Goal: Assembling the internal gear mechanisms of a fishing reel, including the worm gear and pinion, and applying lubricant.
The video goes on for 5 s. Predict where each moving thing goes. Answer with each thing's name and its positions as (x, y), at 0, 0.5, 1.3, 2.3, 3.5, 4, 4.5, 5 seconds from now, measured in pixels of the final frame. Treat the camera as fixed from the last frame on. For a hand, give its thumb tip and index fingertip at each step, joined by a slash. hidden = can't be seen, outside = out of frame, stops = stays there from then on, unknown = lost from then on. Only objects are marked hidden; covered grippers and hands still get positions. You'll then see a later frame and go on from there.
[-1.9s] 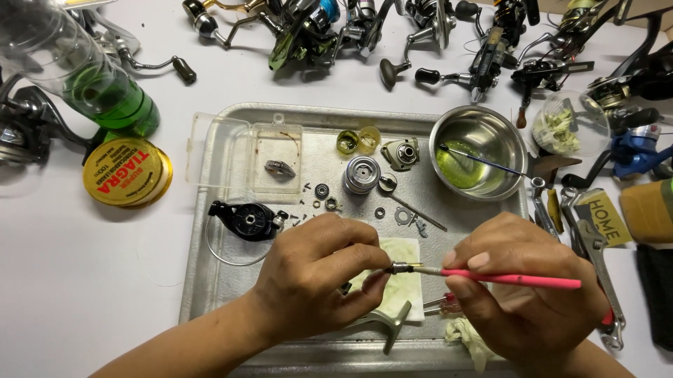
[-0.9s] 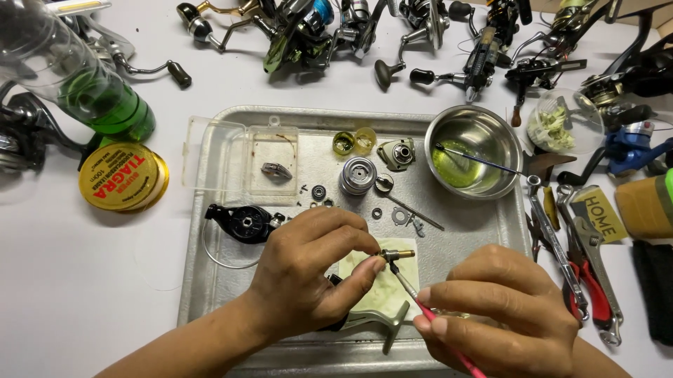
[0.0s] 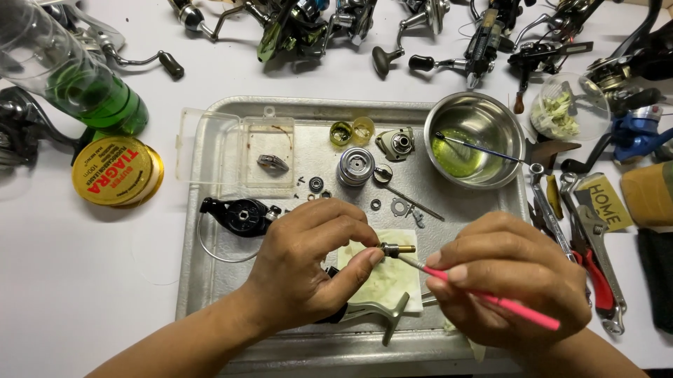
pink-handled small brush: (471, 289) (463, 316) (468, 305) (481, 302) (495, 240) (493, 226) (525, 183) (294, 88)
brass pinion gear shaft: (392, 249) (394, 248) (393, 252) (392, 245) (397, 257) (393, 251) (398, 280) (393, 294)
left hand: (379, 248)/(372, 247) (380, 247)/(372, 246) (381, 252)/(378, 246) (378, 243)/(370, 247) (382, 253)/(381, 248) (376, 242)/(376, 246) (384, 272)/(381, 271) (381, 287)/(379, 278)
right hand: (432, 276)/(456, 276) (425, 300)/(445, 297) (431, 294)/(450, 287) (440, 289)/(468, 284) (462, 245)/(490, 234) (466, 230)/(487, 221) (484, 193)/(502, 174) (305, 110)/(289, 88)

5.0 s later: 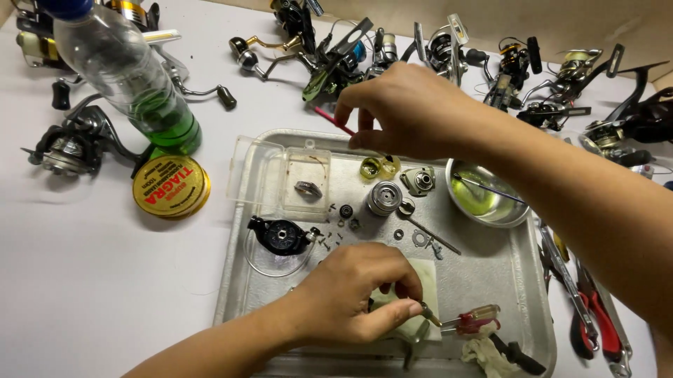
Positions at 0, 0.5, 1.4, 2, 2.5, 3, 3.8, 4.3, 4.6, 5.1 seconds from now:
pink-handled small brush: (345, 128) (329, 151) stops
brass pinion gear shaft: (428, 314) (424, 309) (409, 274) (410, 255) (416, 257) (414, 248) (411, 249) (393, 239) (387, 229) (354, 202)
left hand: (417, 307)/(415, 299) (413, 305)/(410, 297) (398, 271)/(395, 270) (400, 254)/(397, 255) (405, 258)/(400, 256) (403, 256)/(402, 249) (397, 254)/(396, 251) (378, 246)/(376, 244) (373, 237)/(373, 231) (344, 220)/(341, 214)
right hand: (352, 147)/(339, 127) (334, 159)/(322, 144) (394, 132)/(393, 116) (491, 234)/(489, 230) (428, 268)/(429, 260) (458, 244)/(451, 240) (473, 222)/(478, 217) (470, 226)/(473, 222) (467, 228)/(472, 224) (431, 235)/(433, 233)

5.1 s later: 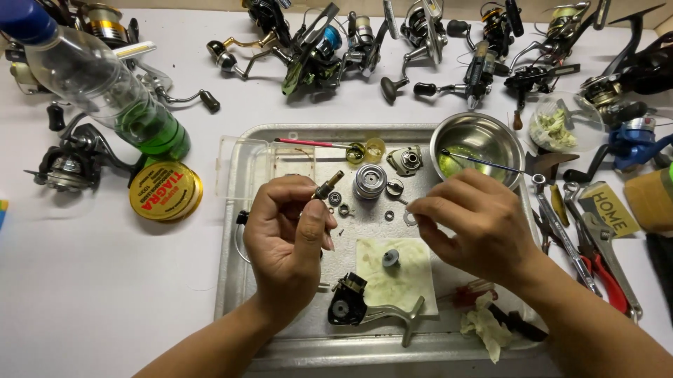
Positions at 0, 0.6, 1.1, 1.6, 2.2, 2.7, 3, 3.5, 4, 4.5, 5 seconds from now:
brass pinion gear shaft: (326, 187) (321, 182) (308, 176) (316, 180) (340, 189) (387, 216) stops
small metal ring bearing: (344, 210) (344, 210) hidden hidden (383, 214) (420, 200) (407, 207) (401, 210) (391, 214) stops
left hand: (317, 205)/(315, 200) (309, 199)/(311, 192) (299, 193)/(300, 190) (306, 195)/(308, 190) (327, 203)/(328, 200) (375, 224)/(375, 224) (372, 221)/(373, 221) (372, 221)/(372, 221) (373, 221)/(372, 220) (373, 222)/(373, 219) (375, 221)/(377, 221)
right hand: (415, 213)/(416, 210) (357, 210)/(356, 198) (345, 212)/(338, 208) (331, 214)/(340, 212) (385, 220)/(384, 198) (430, 212)/(421, 186) (415, 213)/(409, 193) (409, 216)/(404, 194) (395, 220)/(394, 200) stops

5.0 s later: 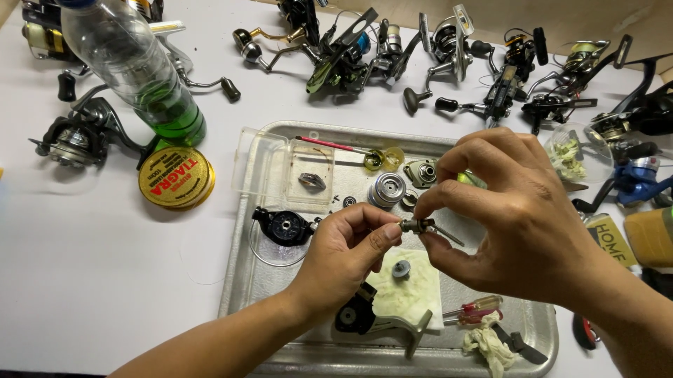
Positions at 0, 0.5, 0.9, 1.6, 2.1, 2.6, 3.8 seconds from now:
left hand: (399, 230)/(399, 230) (396, 226)/(398, 238) (400, 230)/(402, 231) (399, 229)/(403, 223) (394, 222)/(399, 237) stops
right hand: (422, 232)/(425, 211) (422, 233)/(424, 216) (424, 231)/(424, 211) (422, 229)/(423, 209) (418, 234)/(418, 214) (416, 234)/(418, 217) (439, 262)/(426, 194)

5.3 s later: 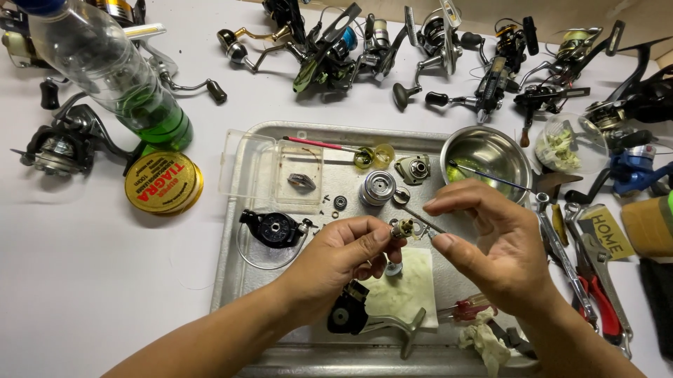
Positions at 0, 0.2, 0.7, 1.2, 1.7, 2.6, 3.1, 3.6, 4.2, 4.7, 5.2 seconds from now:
brass pinion gear shaft: (399, 230) (401, 231) (408, 248) (412, 253) (414, 256) (419, 260) stops
small metal ring bearing: (404, 228) (405, 229) (414, 246) (418, 252) (420, 255) (424, 259) (423, 258) (420, 262) stops
left hand: (390, 231)/(396, 249) (392, 234)/(398, 251) (398, 247)/(397, 266) (401, 250)/(401, 269) (403, 250)/(403, 268) (406, 268)/(410, 265) (405, 263)/(408, 272) (405, 264)/(411, 269) (407, 266)/(413, 265) (406, 266)/(410, 266) (405, 262)/(407, 272)
right hand: (436, 240)/(430, 216) (437, 252)/(434, 219) (414, 264)/(416, 231) (418, 266)/(417, 241) (419, 266)/(420, 243) (425, 272)/(425, 246) (427, 270)/(422, 246) (421, 274)/(420, 248) (423, 273)/(421, 249) stops

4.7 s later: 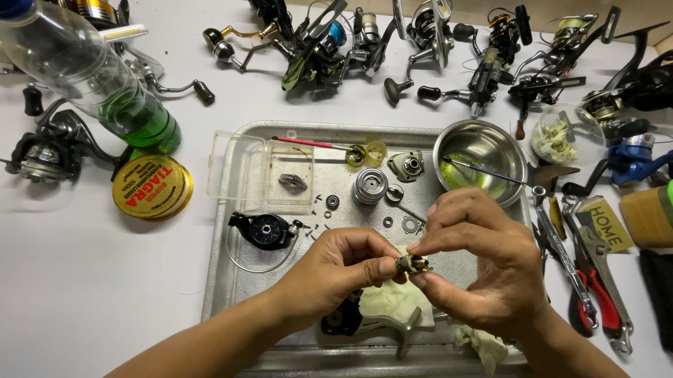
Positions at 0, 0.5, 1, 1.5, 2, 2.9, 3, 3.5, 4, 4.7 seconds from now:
brass pinion gear shaft: (409, 264) (409, 265) (408, 263) (411, 260) (411, 265) (404, 252) (407, 254) (415, 256) (418, 274) (401, 281)
small metal ring bearing: (413, 264) (413, 265) (414, 262) (416, 260) (417, 265) (409, 250) (414, 252) (419, 256) (424, 274) (408, 281)
left hand: (397, 267)/(401, 266) (395, 262)/(398, 272) (396, 266)/(400, 272) (396, 270)/(401, 265) (399, 268)/(406, 269) (395, 252)/(402, 257) (396, 255)/(403, 260) (403, 263)/(406, 262) (415, 292)/(424, 258) (416, 301)/(414, 274)
right hand: (412, 273)/(411, 251) (412, 273)/(413, 251) (410, 272)/(412, 248) (414, 270)/(417, 247) (410, 270)/(416, 252) (443, 251)/(442, 240) (435, 256)/(434, 243) (429, 258)/(434, 242) (442, 278)/(436, 265) (419, 284)/(416, 274)

